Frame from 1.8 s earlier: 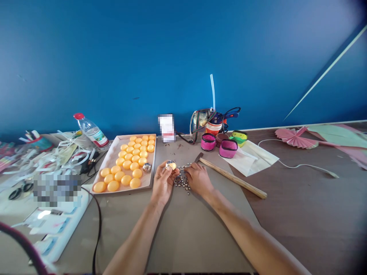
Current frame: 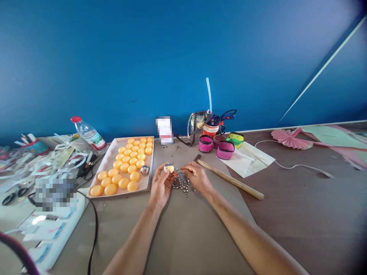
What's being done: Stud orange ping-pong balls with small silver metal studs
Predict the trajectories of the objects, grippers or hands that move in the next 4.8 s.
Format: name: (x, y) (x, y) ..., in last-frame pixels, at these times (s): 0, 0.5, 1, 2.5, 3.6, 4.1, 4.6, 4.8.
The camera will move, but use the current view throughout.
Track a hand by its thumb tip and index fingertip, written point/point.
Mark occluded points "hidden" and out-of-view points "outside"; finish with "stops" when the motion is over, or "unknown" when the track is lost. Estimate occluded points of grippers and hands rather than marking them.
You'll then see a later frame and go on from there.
left hand: (169, 170)/(167, 165) (170, 171)/(169, 165) (169, 170)/(170, 167) (174, 173)/(172, 169) (176, 175)/(173, 169) (169, 170)/(170, 168) stops

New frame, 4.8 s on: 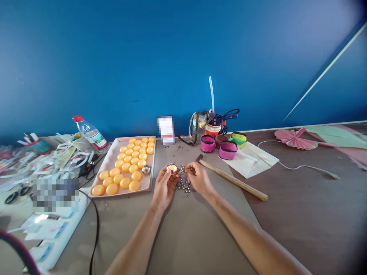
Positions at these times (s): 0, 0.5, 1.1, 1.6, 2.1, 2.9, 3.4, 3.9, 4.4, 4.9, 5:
left hand: (170, 170)/(172, 168) (172, 171)/(174, 169) (174, 172)/(175, 168) (175, 172)/(176, 169) (175, 173)/(175, 170) (175, 173)/(177, 170) (172, 171)/(176, 171) (172, 170)/(175, 170) (171, 171)/(176, 171) (174, 172)/(178, 172) (173, 172)/(178, 172)

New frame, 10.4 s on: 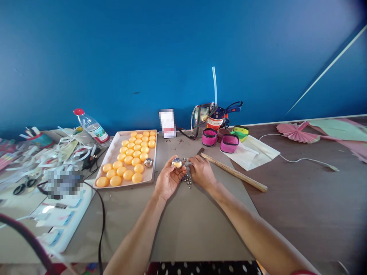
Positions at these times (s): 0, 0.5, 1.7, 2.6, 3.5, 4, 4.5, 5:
right hand: (191, 165)/(188, 162) (201, 158)/(200, 151) (193, 165)/(189, 164) (193, 163)/(191, 162) (191, 162)/(190, 162) (186, 165)/(186, 164) (184, 166)/(184, 166) (184, 166)/(184, 167)

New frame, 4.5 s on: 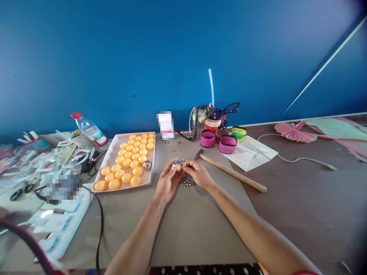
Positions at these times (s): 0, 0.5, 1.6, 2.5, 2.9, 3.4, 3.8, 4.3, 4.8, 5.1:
right hand: (183, 168)/(183, 168) (183, 168)/(182, 169) (182, 168)/(180, 169) (182, 169)/(181, 172) (181, 169)/(182, 171) (191, 162)/(188, 160) (190, 168)/(187, 168) (186, 171)/(185, 172) stops

